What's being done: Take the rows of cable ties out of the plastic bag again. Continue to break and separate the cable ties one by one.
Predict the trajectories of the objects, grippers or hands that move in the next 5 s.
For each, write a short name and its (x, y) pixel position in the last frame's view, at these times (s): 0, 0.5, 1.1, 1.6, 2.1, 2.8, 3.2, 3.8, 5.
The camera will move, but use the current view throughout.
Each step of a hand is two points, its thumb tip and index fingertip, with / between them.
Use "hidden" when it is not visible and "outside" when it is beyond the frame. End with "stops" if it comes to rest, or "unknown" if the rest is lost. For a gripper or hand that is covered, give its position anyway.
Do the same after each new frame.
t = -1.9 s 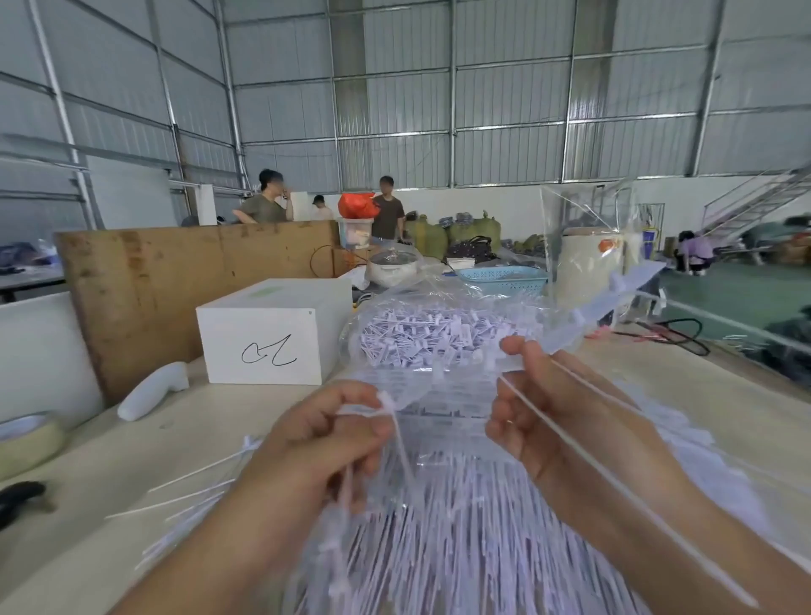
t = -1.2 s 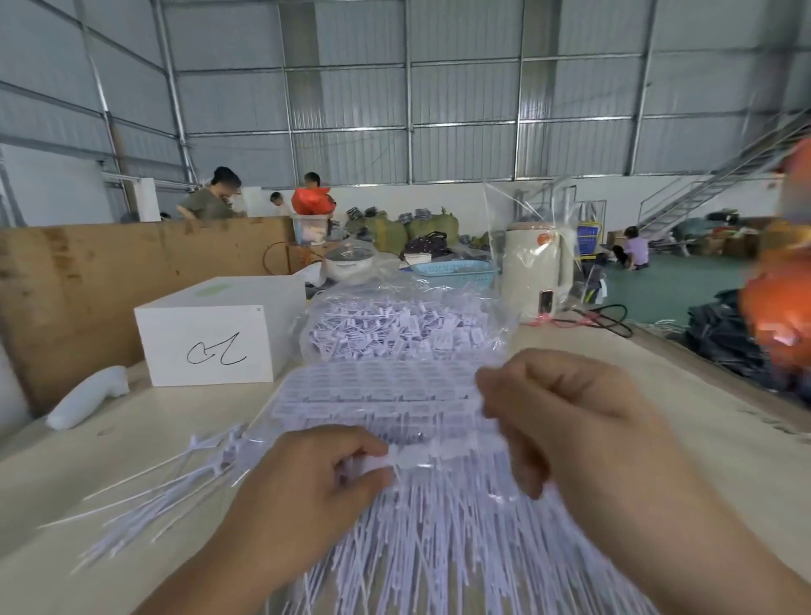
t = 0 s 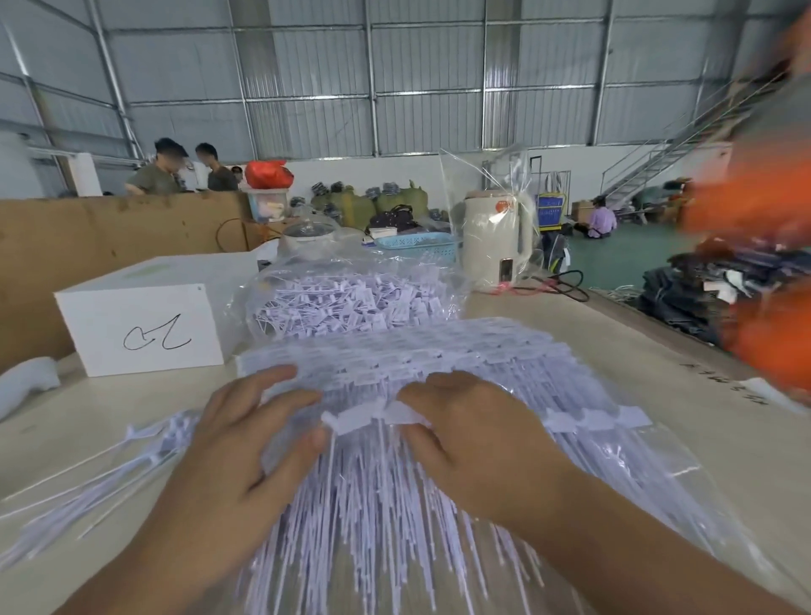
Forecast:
row of white cable ties: (444, 416) (422, 411) (386, 433) (407, 443) (399, 431) (396, 487) (410, 469) (407, 423) (392, 449)
bunch of white cable ties: hidden hidden hidden (306, 474) (318, 467) (331, 506) (330, 494) (310, 458) (327, 476)
left hand: (318, 429)/(332, 402) (344, 443)/(331, 427) (338, 454)/(363, 429) (369, 483)/(303, 482) (366, 458)/(330, 464) (387, 514)/(360, 525) (392, 499)/(353, 514) (359, 435)/(330, 468) (400, 475)/(342, 492)
right hand: (399, 409)/(394, 402) (430, 424)/(410, 393) (358, 447)/(373, 450) (377, 454)/(400, 460) (382, 449)/(389, 454) (350, 520)/(331, 421) (367, 491)/(433, 495) (377, 431)/(391, 421) (392, 426)/(435, 463)

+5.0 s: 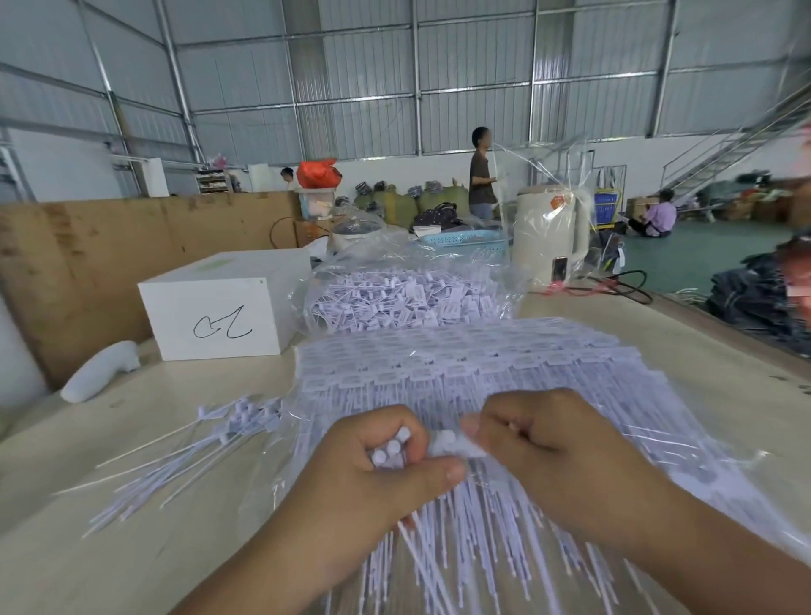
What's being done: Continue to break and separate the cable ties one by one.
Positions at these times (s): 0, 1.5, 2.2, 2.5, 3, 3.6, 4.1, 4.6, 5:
row of white cable ties: (459, 445) (473, 480) (533, 342) (486, 478) (472, 457) (549, 361) (486, 486) (460, 470) (541, 345)
bunch of white cable ties: (395, 467) (404, 479) (386, 446) (392, 492) (395, 477) (408, 453) (400, 491) (376, 479) (386, 451)
left hand: (469, 472)/(410, 484) (459, 472)/(468, 465) (435, 435)/(428, 435) (441, 497)/(470, 492) (446, 477)/(450, 478) (453, 440)/(450, 444) (454, 508)/(471, 485) (435, 500)/(435, 481) (452, 459)/(445, 446)
right hand: (458, 422)/(501, 463) (427, 508)/(431, 464) (520, 352)/(546, 386) (429, 527)/(412, 406) (452, 462)/(500, 480) (517, 344)/(526, 379) (433, 531)/(409, 390) (444, 489)/(482, 490) (498, 343)/(531, 383)

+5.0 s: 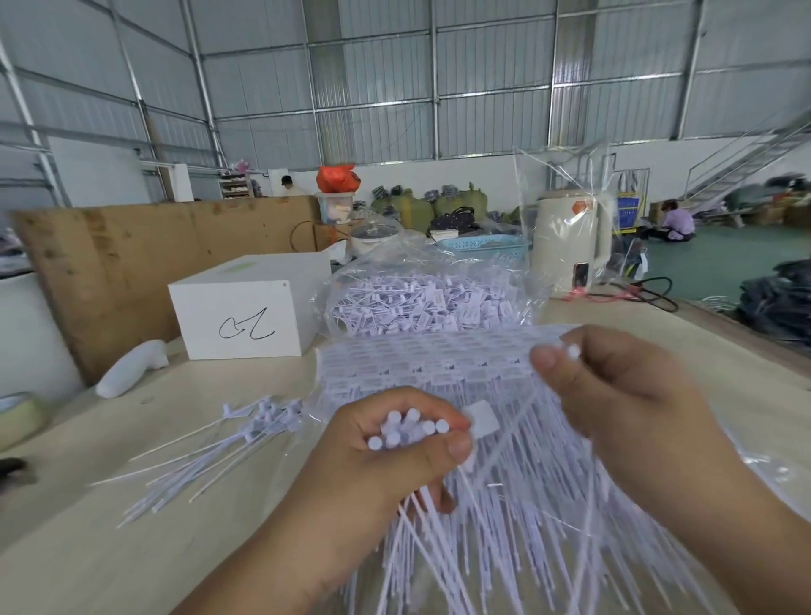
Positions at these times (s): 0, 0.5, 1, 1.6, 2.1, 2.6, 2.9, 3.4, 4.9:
row of white cable ties: (569, 353) (518, 500) (498, 484) (480, 421) (499, 431) (509, 468) (517, 491) (502, 472) (503, 452)
bunch of white cable ties: (413, 454) (426, 508) (417, 489) (392, 428) (409, 449) (431, 470) (433, 494) (416, 493) (413, 457)
left hand: (478, 464)/(471, 450) (458, 554)/(509, 510) (476, 521)/(469, 492) (453, 426)/(436, 419) (472, 461)/(465, 440) (489, 476)/(490, 457) (481, 519)/(495, 501) (475, 521)/(490, 498) (471, 465)/(473, 443)
right hand: (526, 350)/(557, 391) (448, 563)/(428, 407) (472, 510)/(487, 512) (430, 429)/(471, 442) (493, 470)/(469, 391) (465, 522)/(442, 396) (446, 543)/(436, 381) (466, 506)/(479, 485) (467, 469)/(454, 401)

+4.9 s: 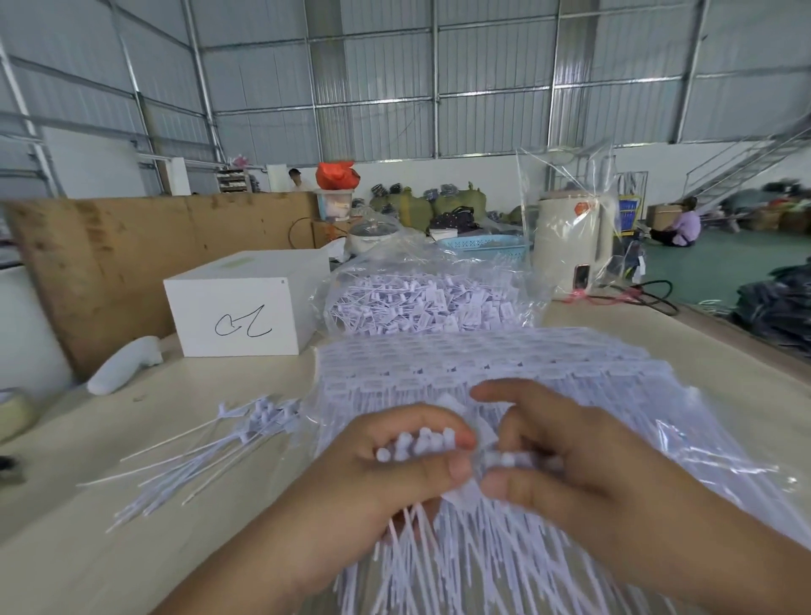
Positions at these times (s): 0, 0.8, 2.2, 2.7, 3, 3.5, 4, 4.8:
row of white cable ties: (513, 462) (501, 484) (485, 430) (478, 416) (508, 435) (505, 447) (502, 411) (502, 430)
bunch of white cable ties: (418, 465) (417, 493) (401, 450) (398, 438) (417, 457) (422, 479) (429, 462) (424, 466)
left hand: (480, 475)/(480, 451) (450, 533)/(474, 498) (451, 468)/(435, 444) (449, 451)/(429, 429) (459, 491)/(462, 458) (471, 510)/(479, 478) (480, 453)/(469, 455) (482, 482)/(471, 456)
right hand: (476, 479)/(461, 407) (444, 538)/(439, 420) (471, 437)/(516, 466) (449, 399)/(467, 441) (488, 447)/(478, 462) (466, 468)/(462, 475) (484, 414)/(473, 429) (462, 430)/(443, 450)

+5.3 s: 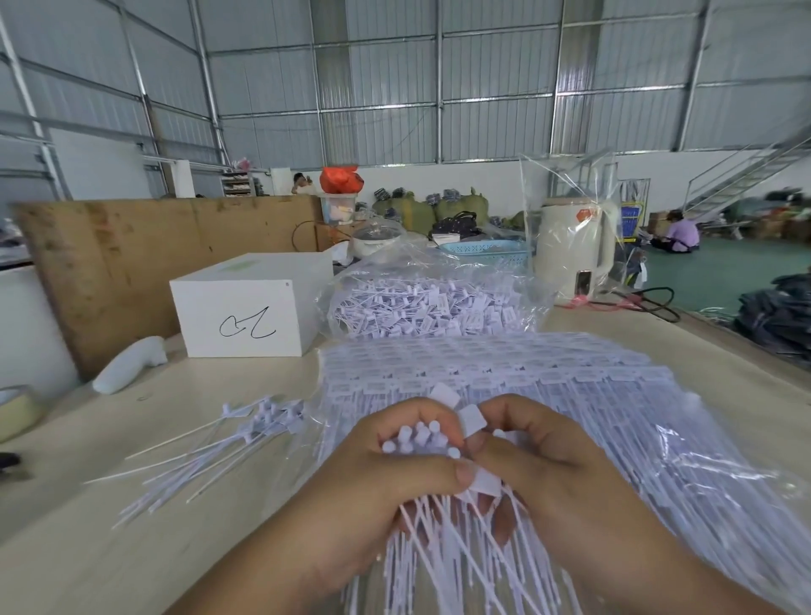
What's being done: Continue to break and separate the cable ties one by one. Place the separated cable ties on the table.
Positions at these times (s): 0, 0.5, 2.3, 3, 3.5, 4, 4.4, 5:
bunch of white cable ties: (426, 459) (426, 461) (505, 424) (311, 350) (266, 402) (190, 469) (224, 458) (224, 458)
clear plastic bag of cable tie rows: (525, 444) (525, 444) (525, 444) (525, 444) (525, 444) (525, 444) (509, 447) (508, 444)
left hand: (476, 486)/(466, 459) (474, 486)/(465, 450) (499, 505)/(530, 481) (319, 370)/(295, 385) (243, 407)/(240, 399) (310, 393)/(277, 359) (427, 448)/(447, 430) (356, 420)/(347, 440)
right hand: (452, 439)/(455, 440) (457, 447)/(427, 392) (494, 390)/(497, 368) (435, 488)/(429, 479) (436, 524)/(438, 525) (508, 472)/(496, 445) (527, 449)/(510, 385) (457, 466)/(460, 411)

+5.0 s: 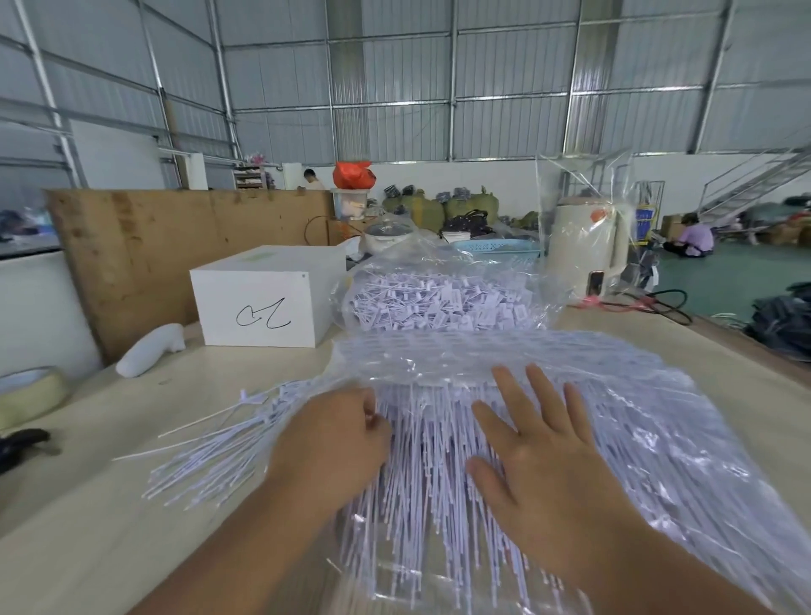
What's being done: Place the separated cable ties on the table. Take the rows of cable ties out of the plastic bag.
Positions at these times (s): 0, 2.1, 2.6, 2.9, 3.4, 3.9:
row of white cable ties: hidden (420, 440) (451, 415) (423, 374) (412, 354) (474, 387)
clear plastic bag of cable tie rows: (520, 437) (563, 433) (554, 435) (542, 440) (541, 434) (535, 436)
right hand: (472, 454)/(473, 403) (464, 420)/(432, 372) (471, 432)/(466, 441) (311, 592)/(317, 554) (549, 405)/(511, 372) (493, 410)/(498, 417)

